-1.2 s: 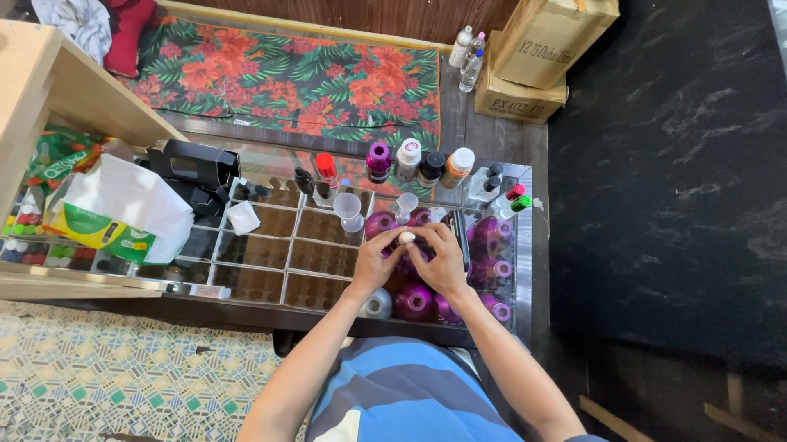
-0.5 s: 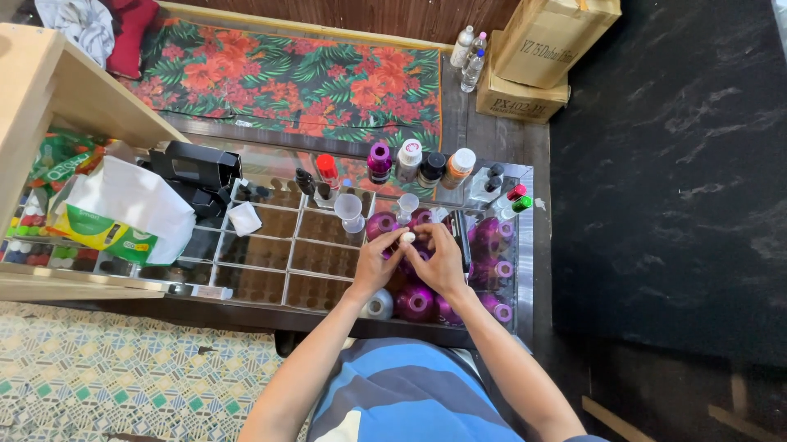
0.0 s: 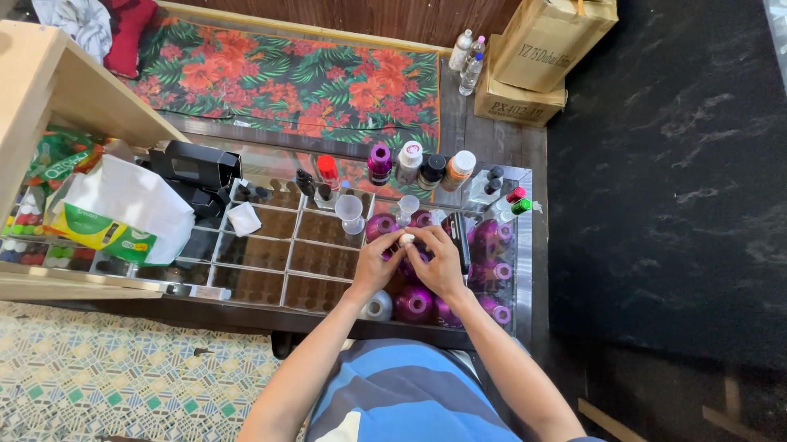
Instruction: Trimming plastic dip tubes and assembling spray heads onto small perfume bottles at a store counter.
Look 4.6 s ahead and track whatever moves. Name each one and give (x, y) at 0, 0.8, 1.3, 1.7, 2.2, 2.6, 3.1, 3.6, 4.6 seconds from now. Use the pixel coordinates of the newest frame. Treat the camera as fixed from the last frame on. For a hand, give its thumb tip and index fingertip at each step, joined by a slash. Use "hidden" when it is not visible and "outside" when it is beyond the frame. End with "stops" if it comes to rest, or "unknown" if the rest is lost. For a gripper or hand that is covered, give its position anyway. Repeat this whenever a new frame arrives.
small white-capped perfume bottle: (407, 239) (407, 242) (430, 230) (478, 203) (473, 207) stops
slim black bottle: (460, 241) (460, 241) (460, 241) (460, 241) (460, 241) (458, 228) (443, 231) (415, 224) (385, 218)
small clear measuring cup: (408, 207) (408, 207) (408, 207) (408, 207) (408, 207) (408, 207) (408, 207) (399, 223) (398, 226)
left hand: (409, 248)/(409, 232) (410, 250)/(410, 235) (414, 249)/(412, 233) (415, 252)/(415, 249) (414, 252)/(415, 250) (409, 245)/(399, 227) (409, 226)/(397, 195) (405, 235)/(399, 219) (403, 237)/(400, 223)
right hand: (405, 243)/(403, 231) (400, 243)/(408, 235) (425, 230)/(432, 222) (470, 203)/(479, 199) (463, 210)/(476, 205) (452, 236)/(471, 229) (441, 232)/(450, 225) (426, 211)/(415, 207) (443, 204)/(435, 179)

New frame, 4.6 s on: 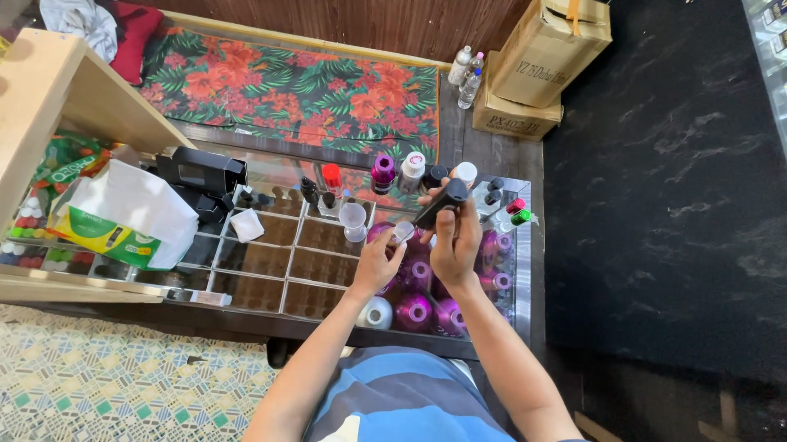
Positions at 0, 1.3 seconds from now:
slim black bottle: (441, 205) (426, 212)
right hand: (449, 211)/(441, 187) (410, 220)/(420, 195)

